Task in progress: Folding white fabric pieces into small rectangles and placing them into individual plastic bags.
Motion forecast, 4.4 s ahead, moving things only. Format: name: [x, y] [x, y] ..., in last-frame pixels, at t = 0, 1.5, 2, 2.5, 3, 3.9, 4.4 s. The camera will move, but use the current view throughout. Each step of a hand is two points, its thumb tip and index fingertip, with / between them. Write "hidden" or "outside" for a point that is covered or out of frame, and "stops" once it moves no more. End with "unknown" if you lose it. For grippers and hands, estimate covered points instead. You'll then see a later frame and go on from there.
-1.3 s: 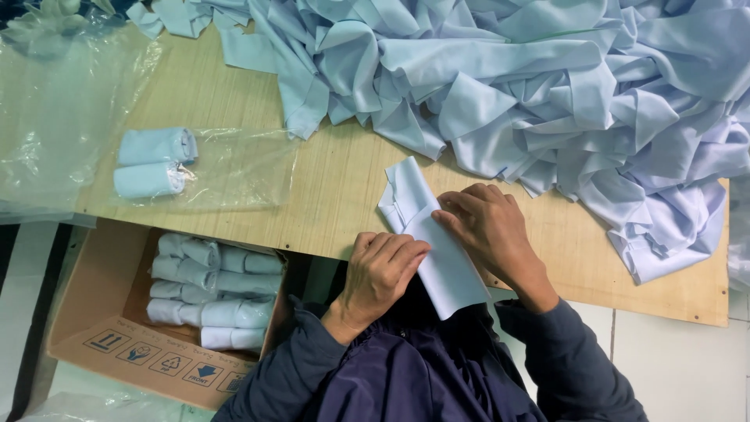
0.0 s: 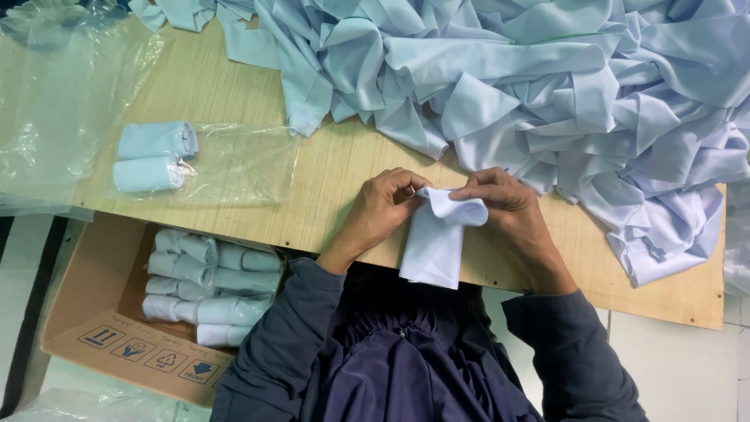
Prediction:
white fabric piece: [438, 232] [429, 244] [433, 246] [433, 247] [434, 247] [435, 238] [436, 239]
left hand: [424, 203]/[432, 193] [413, 226]/[420, 206] [410, 234]/[416, 218] [411, 238]/[422, 242] [414, 241]/[425, 241] [426, 236]/[415, 208] [422, 235]/[415, 222]
right hand: [463, 208]/[457, 193] [451, 258]/[444, 242] [454, 258]/[448, 251] [454, 256]/[453, 239] [447, 228]/[454, 208] [470, 228]/[448, 226] [455, 236]/[456, 214]

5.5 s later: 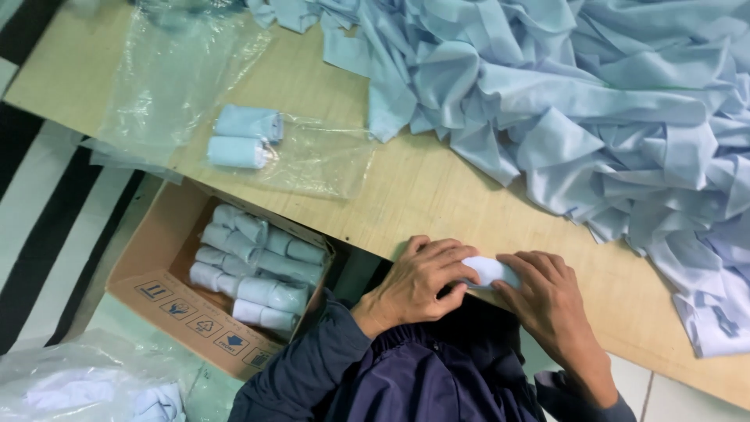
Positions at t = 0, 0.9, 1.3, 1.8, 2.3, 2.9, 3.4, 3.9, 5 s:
white fabric piece: [489, 272] [443, 234] [420, 230] [409, 207] [385, 197] [381, 186] [367, 169] [330, 144] [336, 138]
clear plastic bag with fabric rolls: [287, 149] [335, 178] [324, 179] [327, 182] [339, 187] [350, 182] [346, 184] [309, 166] [311, 158]
pile of white fabric pieces: [592, 115] [592, 115] [592, 115] [592, 115] [592, 115] [592, 115] [592, 115] [592, 115] [638, 59]
left hand: [462, 283]/[473, 277] [379, 221]/[376, 216] [377, 221]/[377, 217] [381, 221]/[383, 216] [392, 217]/[388, 199] [398, 212]/[397, 173] [404, 215]/[399, 172] [381, 187]/[368, 142] [582, 71]/[600, 41]
right hand: [496, 286]/[500, 259] [451, 252]/[460, 234] [424, 239]/[425, 221] [412, 217]/[425, 200] [402, 209]/[410, 194] [414, 204]/[411, 188] [414, 217]/[408, 159] [548, 224]/[546, 192] outside

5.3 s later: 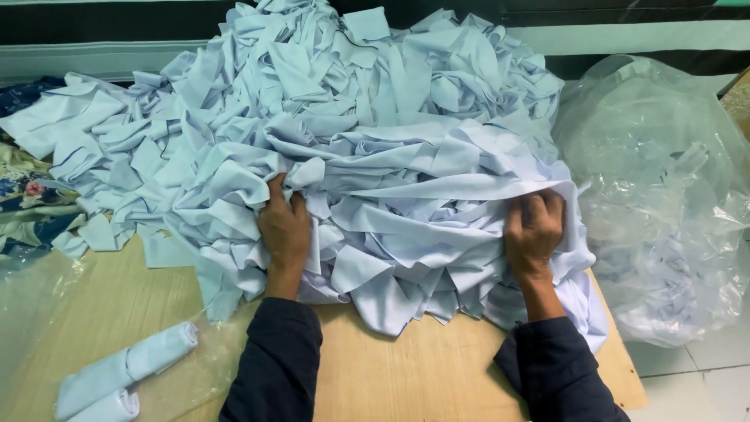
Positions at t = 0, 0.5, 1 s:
pile of white fabric pieces: [375, 188] [380, 180] [393, 181]
left hand: [295, 198]/[287, 175] [435, 245]/[426, 200] [386, 243]/[378, 227]
right hand: [516, 199]/[520, 201] [407, 281]/[407, 276] [442, 249]/[431, 240]

